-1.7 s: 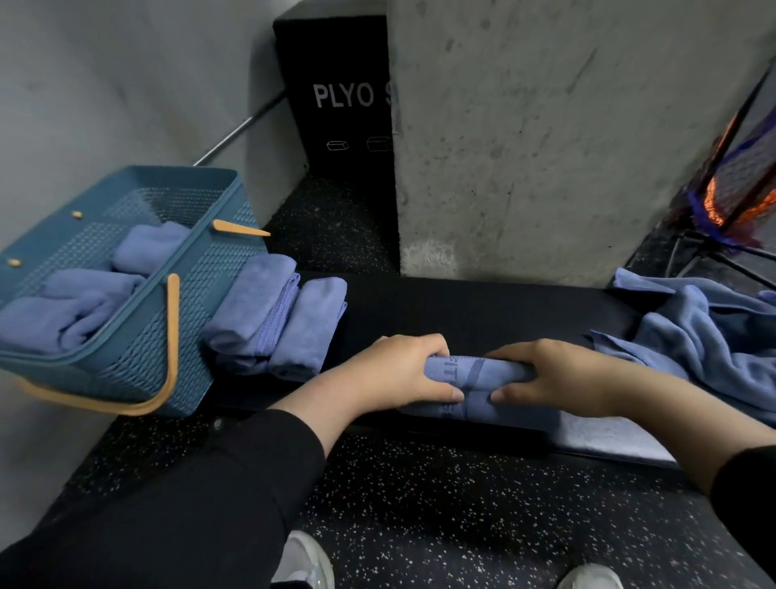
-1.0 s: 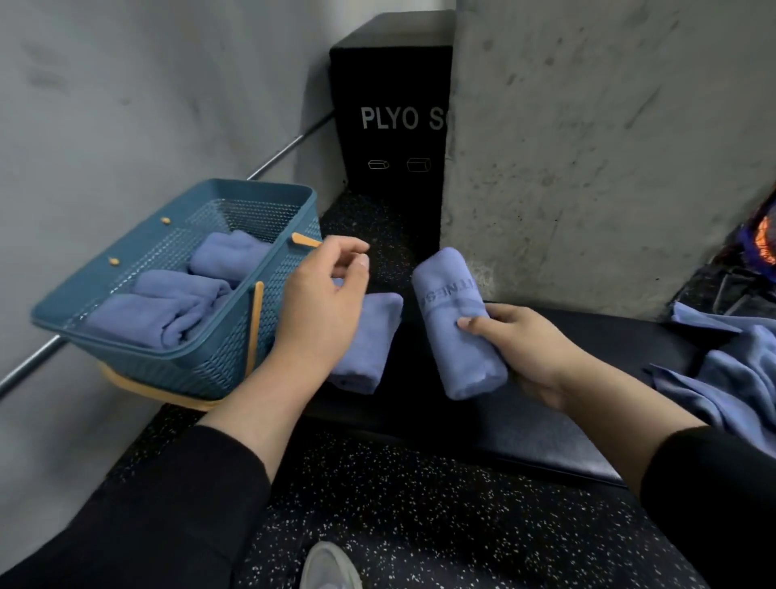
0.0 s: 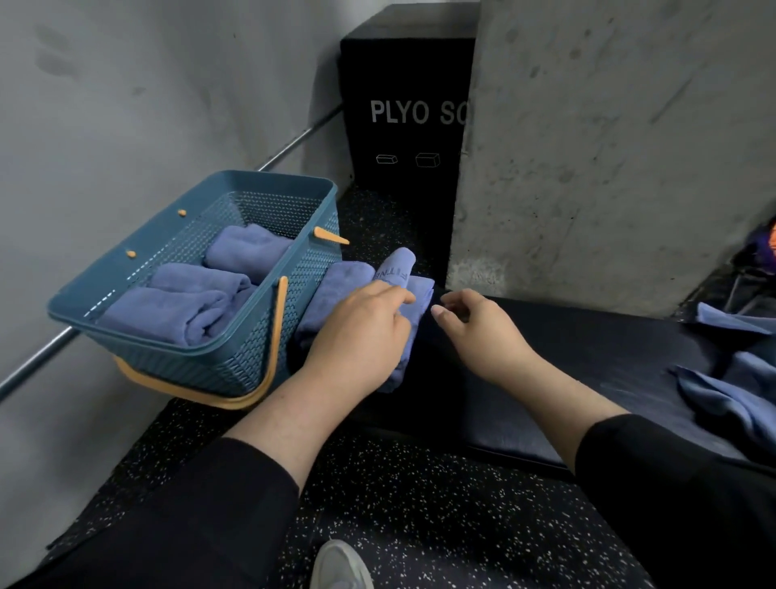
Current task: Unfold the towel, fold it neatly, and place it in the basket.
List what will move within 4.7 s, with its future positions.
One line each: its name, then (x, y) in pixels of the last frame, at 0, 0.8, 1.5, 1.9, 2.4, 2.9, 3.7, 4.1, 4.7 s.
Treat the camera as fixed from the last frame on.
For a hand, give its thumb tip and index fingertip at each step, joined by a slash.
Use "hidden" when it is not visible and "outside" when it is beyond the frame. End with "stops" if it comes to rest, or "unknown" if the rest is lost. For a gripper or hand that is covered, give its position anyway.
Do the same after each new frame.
blue microfiber towel: hidden hidden outside outside outside outside (739, 393) (714, 400) (754, 410)
crumpled blue towel: (734, 389) outside outside outside (768, 377) (759, 364) (667, 336) outside outside
left hand: (393, 308)/(407, 295) (708, 355)/(701, 340) (746, 344)/(724, 308) (756, 370)/(760, 388) (706, 316)/(718, 326) (694, 277)/(715, 283) (643, 260)/(666, 284) (600, 248)/(599, 274) (693, 272)/(662, 307)
right hand: (434, 306)/(441, 300) outside outside outside outside outside (753, 349)/(748, 356) outside outside

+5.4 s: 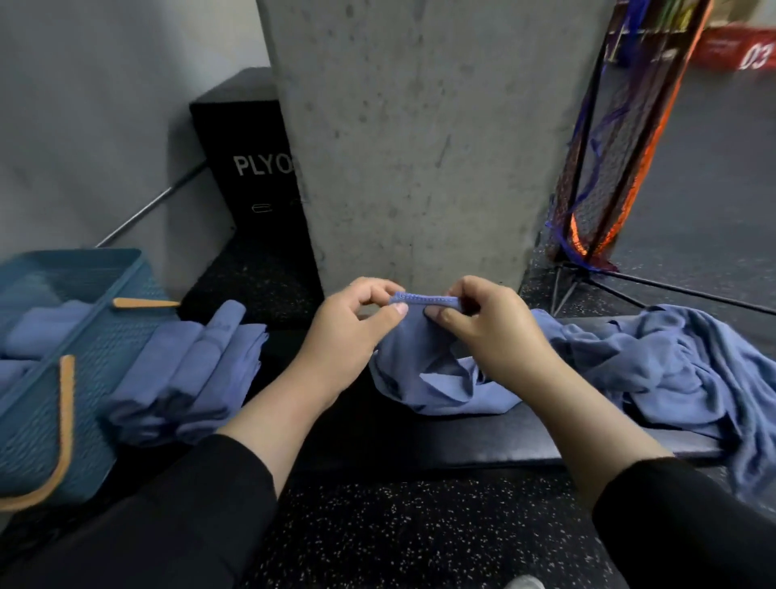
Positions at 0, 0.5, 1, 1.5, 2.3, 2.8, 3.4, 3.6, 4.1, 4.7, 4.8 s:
blue microfiber towel: (443, 370) (402, 357) (393, 323) (380, 317) (410, 371) (401, 371) (409, 372) (405, 367) (391, 367) (390, 370) (386, 364)
left hand: (398, 307)/(390, 320) (372, 340)/(372, 319) (271, 295)/(257, 313) (175, 191)/(175, 199) (363, 342)/(361, 327) (374, 428)/(372, 402) (389, 428)/(395, 394) (389, 407)/(382, 406) (344, 398)/(349, 394) (374, 396)/(370, 405) (373, 392)/(371, 401)
right hand: (431, 308)/(451, 318) (431, 250)/(430, 268) (505, 189)/(494, 205) (595, 153)/(579, 156) (449, 333)/(463, 313) (424, 386)/(436, 376) (461, 344)/(469, 338) (416, 386)/(465, 407) (426, 378)/(443, 380) (443, 376)/(440, 370) (406, 405)/(415, 391)

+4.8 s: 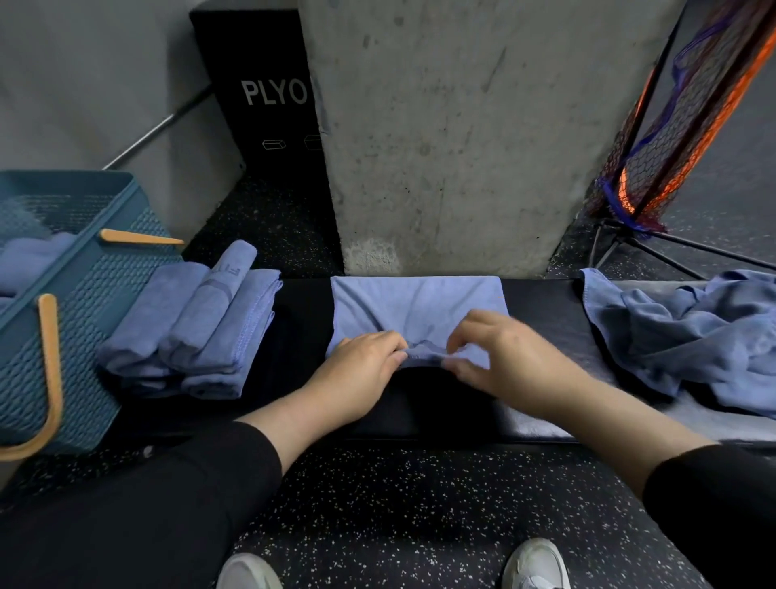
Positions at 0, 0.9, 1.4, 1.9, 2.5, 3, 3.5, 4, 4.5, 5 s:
blue microfiber towel: (420, 322) (430, 324) (445, 368) (442, 373) (436, 372) (446, 389) (432, 371) (423, 390) (424, 379) (426, 386)
left hand: (402, 352)/(399, 363) (347, 334)/(358, 336) (355, 359)/(331, 383) (359, 351)/(337, 368) (352, 306)/(339, 322) (351, 348)/(329, 373) (343, 277)/(338, 301) (341, 312)/(327, 334) (327, 286)/(323, 309) (349, 302)/(354, 294)
right hand: (443, 371)/(453, 355) (489, 372)/(507, 365) (533, 371)/(576, 394) (517, 309)/(523, 329) (497, 308)/(499, 323) (533, 347)/(541, 369) (494, 275)/(508, 299) (483, 322)/(502, 339) (496, 284)/(507, 304) (494, 315)/(494, 300)

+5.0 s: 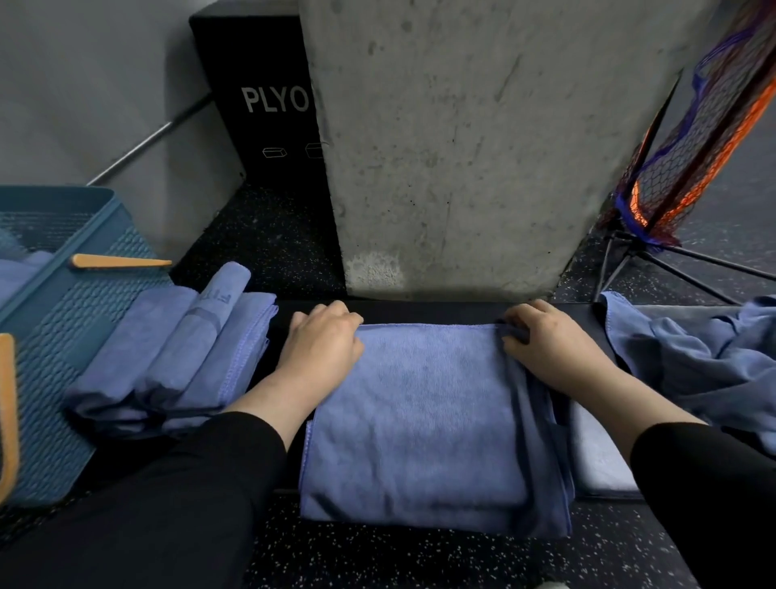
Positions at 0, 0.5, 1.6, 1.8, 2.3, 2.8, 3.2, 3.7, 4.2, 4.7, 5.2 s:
blue microfiber towel: (434, 423) (436, 417) (520, 582) outside (494, 422) (444, 393) (449, 394) (449, 401) (461, 447) (451, 395) (444, 394)
left hand: (350, 329)/(356, 318) (362, 311)/(346, 320) outside unknown
right hand: (509, 344)/(508, 326) (535, 328)/(532, 319) outside outside (751, 180)/(726, 187) (469, 406)/(478, 359) (521, 420)/(525, 371) (565, 510)/(542, 460) (603, 447)/(618, 479) (549, 332)/(557, 348) (466, 410)/(474, 401)

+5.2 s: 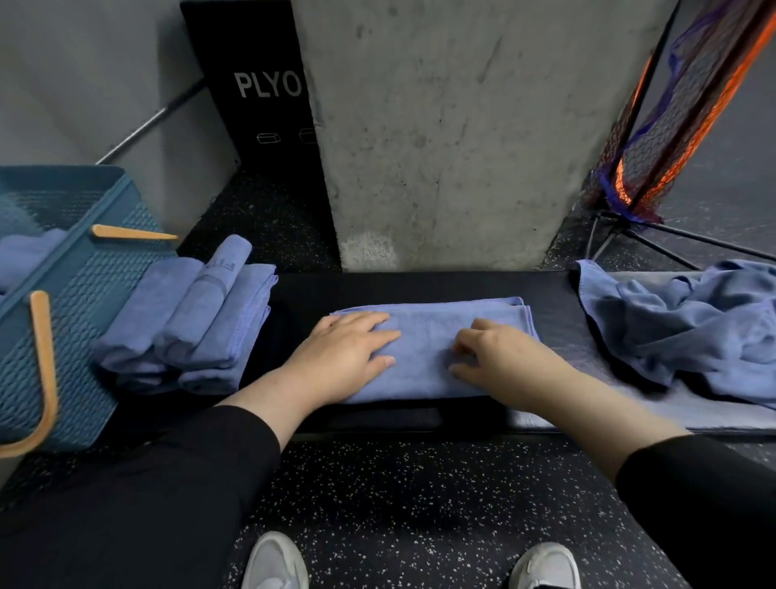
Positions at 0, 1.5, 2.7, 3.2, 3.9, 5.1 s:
blue microfiber towel: (430, 350) (426, 325) (426, 357) (427, 362) (431, 357) (418, 340)
left hand: (392, 354)/(400, 324) (379, 425)/(383, 362) (412, 358)/(414, 318) (386, 375)/(385, 339) (399, 361)/(379, 364) (390, 317)/(378, 277)
right hand: (450, 363)/(457, 356) (444, 385)/(436, 390) (427, 346)/(424, 321) (451, 406)/(446, 366) (455, 369)/(463, 349) (402, 350)/(393, 333)

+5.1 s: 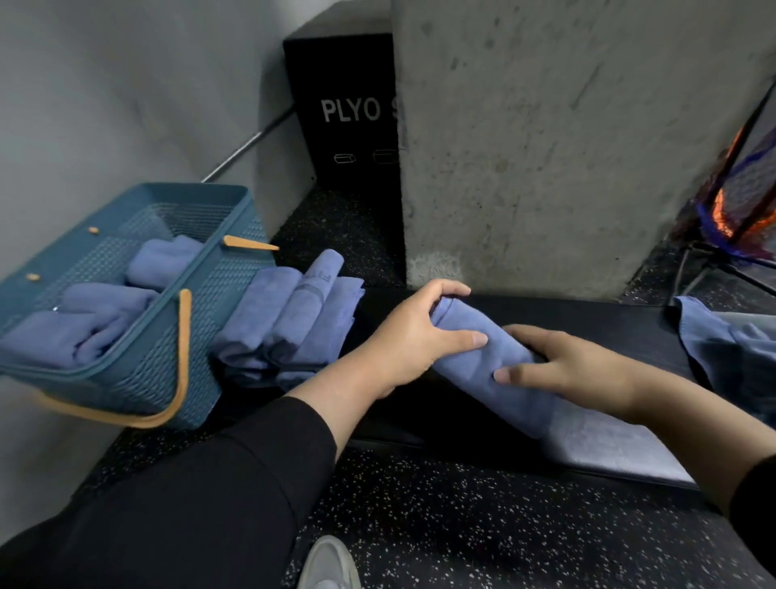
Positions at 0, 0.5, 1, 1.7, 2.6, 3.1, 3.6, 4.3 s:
blue microfiber towel: (491, 364) (373, 329) (253, 259) (253, 273) (272, 280) stops
crumpled blue towel: (734, 352) (734, 352) (734, 352) (734, 352) (734, 352) outside outside outside
left hand: (482, 340)/(470, 299) (361, 290)/(338, 255) (96, 244)/(113, 219) (152, 262)/(174, 236) (423, 279)/(429, 266) (615, 334)/(611, 317) (634, 322)/(627, 301) (650, 288)/(653, 296)
right hand: (494, 374)/(483, 356) (372, 329)/(366, 315) (244, 236)/(278, 265) (254, 316)/(240, 275) (559, 357)/(564, 329) outside outside (721, 227)/(672, 249)

